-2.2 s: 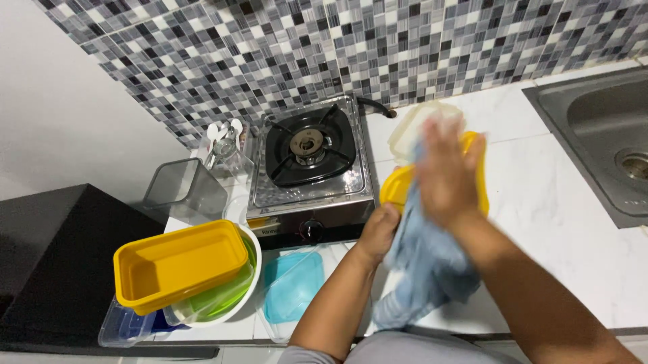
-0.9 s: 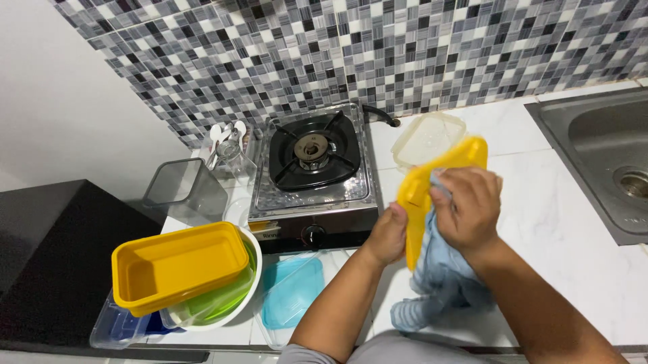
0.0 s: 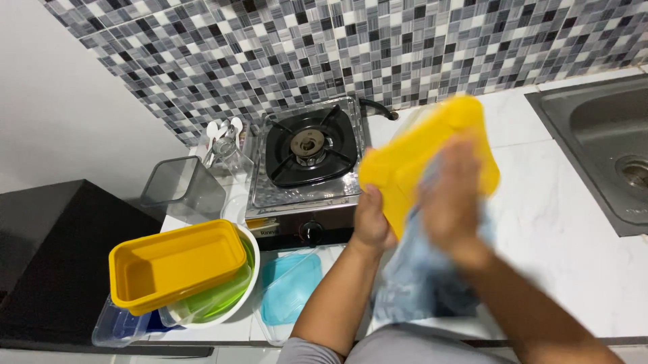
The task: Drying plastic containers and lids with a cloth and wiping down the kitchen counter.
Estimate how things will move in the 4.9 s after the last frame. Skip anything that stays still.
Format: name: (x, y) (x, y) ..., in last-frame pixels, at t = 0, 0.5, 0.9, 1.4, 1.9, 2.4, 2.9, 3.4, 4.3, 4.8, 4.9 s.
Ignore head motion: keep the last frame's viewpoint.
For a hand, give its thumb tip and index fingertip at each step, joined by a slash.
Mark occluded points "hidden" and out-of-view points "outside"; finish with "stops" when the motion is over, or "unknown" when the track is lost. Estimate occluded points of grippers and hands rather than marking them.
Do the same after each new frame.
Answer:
yellow square plastic lid: (425, 170) (405, 174) (405, 165) (367, 228) (362, 231) (323, 264) (323, 252) (320, 271) (301, 269) stops
light blue striped cloth: (427, 261) (438, 273) (458, 258) (464, 265) (440, 257) (442, 262) (443, 264) (456, 280) (483, 296) stops
clear rectangular clip lid: (415, 121) (415, 121) (415, 121) (415, 121) (415, 121) (415, 121) (415, 121) (415, 121) (415, 121) (451, 117) (458, 123)
left hand: (373, 184)/(385, 148) (334, 195)/(350, 155) (308, 237)/(320, 193) (344, 277)/(347, 246) (341, 332)/(343, 277) (317, 318)/(341, 290) (336, 325)/(336, 281) (372, 282)/(376, 252) (421, 150)/(392, 125) (444, 147)/(406, 111) (444, 147)/(407, 114)
right hand: (422, 186)/(446, 149) (435, 191)/(465, 158) (488, 182)/(495, 200) (426, 229)/(433, 191) (426, 191)/(415, 179) (429, 199)/(419, 202) (429, 205)/(418, 204) (455, 246)/(472, 213) (499, 317)/(521, 291) (490, 316)/(508, 291) (494, 319)/(510, 294)

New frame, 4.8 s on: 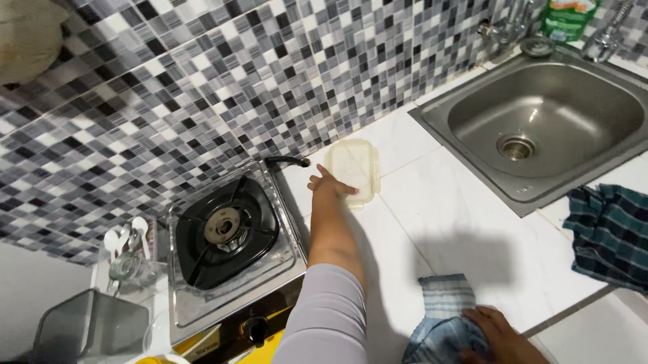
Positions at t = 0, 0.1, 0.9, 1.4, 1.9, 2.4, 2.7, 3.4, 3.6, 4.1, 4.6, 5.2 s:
light blue striped cloth: (446, 329) (447, 331) (454, 342) (462, 316) (468, 300) (453, 297) (452, 313) (431, 327) (450, 285) (427, 302) (379, 343) (444, 305)
clear rectangular clip lid: (352, 172) (361, 172) (438, 99) (471, 246) (469, 353) outside (433, 352) outside outside (423, 329) (432, 286) (440, 310)
left hand: (360, 191)/(315, 166) (361, 188)/(318, 166) (425, 112)/(420, 105) (385, 235)/(388, 188) (426, 314)/(416, 267) (379, 325)/(372, 277) (384, 316)/(379, 280) (395, 332)/(397, 292) outside/(377, 305) (392, 347)/(370, 287) (359, 317)/(337, 274) (396, 325)/(375, 268)
right hand: (462, 351)/(468, 314) (466, 355)/(470, 317) outside/(474, 328) (475, 284)/(523, 253) (450, 236)/(470, 192) (451, 261)/(493, 201) (426, 295)/(427, 255) (394, 298)/(408, 260) (448, 218)/(457, 215) (413, 238)/(418, 205) (381, 329)/(374, 295) (445, 239)/(455, 199)

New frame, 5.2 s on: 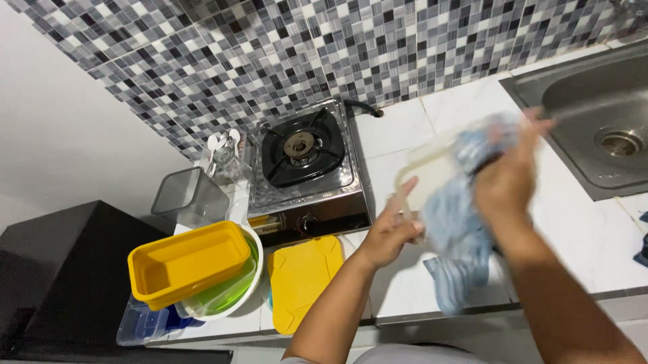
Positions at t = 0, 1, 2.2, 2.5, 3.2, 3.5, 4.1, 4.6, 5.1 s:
light blue striped cloth: (464, 214) (479, 221) (411, 209) (408, 225) (454, 241) (475, 227) (463, 230) (426, 250) (435, 239)
clear rectangular clip lid: (456, 187) (425, 202) (409, 159) (420, 169) (467, 171) (494, 170) (473, 188) (466, 206) (461, 204)
left hand: (419, 227)/(413, 184) (353, 220)/(367, 189) (384, 201)/(373, 175) (391, 204)/(383, 192) (473, 244)/(483, 217) (490, 242)/(491, 228) (490, 254)/(494, 212) (413, 162)/(410, 147) (404, 189)/(395, 167)
right hand: (480, 160)/(500, 126) (499, 158)/(507, 146) (444, 215)/(438, 204) (464, 220)/(500, 166) (511, 219)/(451, 192) (513, 243)/(472, 230) (534, 232)/(484, 209) (522, 228)/(475, 173) (502, 185)/(492, 178)

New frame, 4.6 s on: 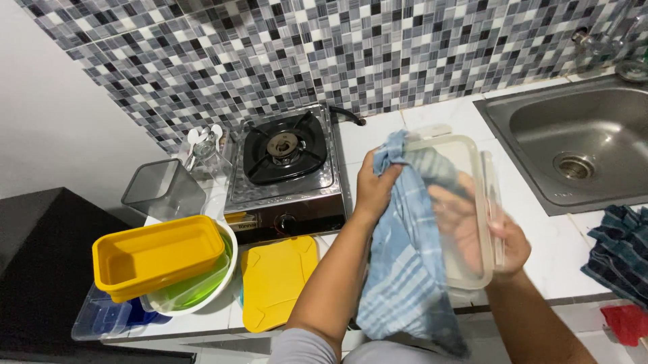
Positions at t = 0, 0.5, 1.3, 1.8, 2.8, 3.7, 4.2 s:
light blue striped cloth: (407, 253) (417, 241) (406, 251) (422, 261) (419, 279) (443, 249) (424, 267)
clear rectangular clip lid: (448, 210) (443, 209) (453, 214) (502, 168) (440, 182) (411, 173) (412, 170)
left hand: (400, 167)/(397, 152) (390, 191)/(382, 170) (407, 195)/(395, 171) (415, 214)/(406, 193) (387, 215)/(404, 205) (351, 209)/(371, 180) (350, 215)/(371, 178)
right hand: (499, 231)/(458, 179) (481, 192)/(472, 185) (477, 210)/(471, 187) (532, 177)/(533, 171) (492, 190)/(475, 176) (425, 247)/(442, 206) (408, 258)/(377, 237)

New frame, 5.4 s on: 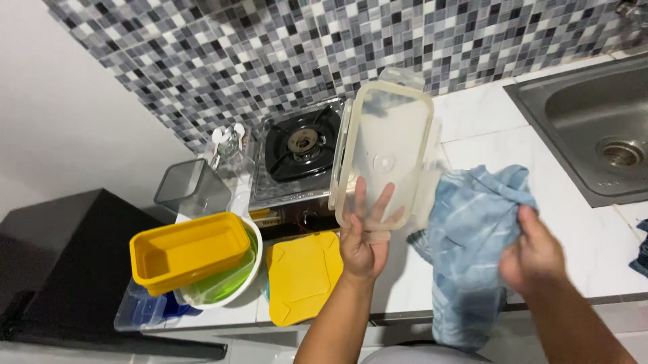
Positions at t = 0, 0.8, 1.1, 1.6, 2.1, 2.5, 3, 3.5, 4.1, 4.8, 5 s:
light blue striped cloth: (474, 243) (465, 240) (464, 250) (479, 237) (505, 210) (495, 227) (488, 242) (478, 205) (431, 243) (442, 246) (449, 243)
clear rectangular clip lid: (385, 157) (415, 177) (410, 174) (424, 185) (417, 201) (413, 210) (414, 219) (397, 190) (422, 196) (429, 209) (424, 210)
left hand: (354, 217)/(347, 183) (403, 245)/(388, 204) (397, 238)/(379, 196) (395, 245)/(381, 199) (362, 241)/(365, 193) (355, 239)/(368, 197) (354, 242)/(369, 203) (356, 237)/(348, 179) (386, 244)/(386, 210) (388, 251)/(386, 207) (384, 256)/(386, 206)
right hand: (516, 204)/(490, 191) (465, 190)/(462, 171) (463, 192)/(462, 179) (490, 167)/(488, 156) (502, 167)/(502, 159) (475, 163)/(470, 156) (491, 170)/(488, 180) (476, 158)/(502, 137) (388, 220)/(383, 201) (418, 213)/(406, 202) (418, 208)/(412, 197)

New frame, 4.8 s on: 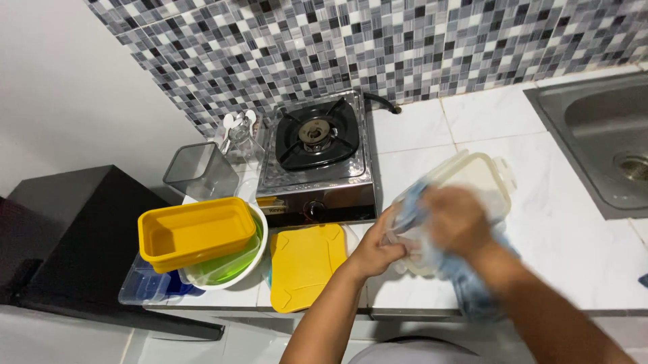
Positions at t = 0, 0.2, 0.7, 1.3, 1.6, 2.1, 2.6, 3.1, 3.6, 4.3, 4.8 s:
light blue striped cloth: (461, 248) (468, 245) (460, 251) (444, 250) (461, 224) (437, 237) (439, 230) (434, 249) (441, 254) (434, 222) (429, 222)
clear rectangular clip lid: (449, 209) (444, 210) (442, 209) (428, 199) (419, 211) (415, 214) (402, 206) (406, 179) (385, 176) (397, 170) (415, 163)
left hand: (403, 249)/(404, 204) (398, 254)/(403, 203) (405, 249)/(400, 199) (387, 242)/(381, 198) (384, 257)/(381, 205) (394, 232)/(391, 201) (387, 229)/(382, 198) (374, 207)/(375, 180) (354, 203)/(352, 177) (372, 201)/(375, 173) (374, 193)/(388, 171)
right hand: (437, 213)/(426, 200) (438, 207)/(432, 195) (417, 232)/(415, 228) (430, 193)/(440, 168) (458, 169)/(477, 145) (443, 197)/(427, 176) (421, 191)/(428, 159) (394, 240)/(391, 211) (433, 216)/(433, 189) (413, 182)/(412, 150) (401, 195)/(394, 169)

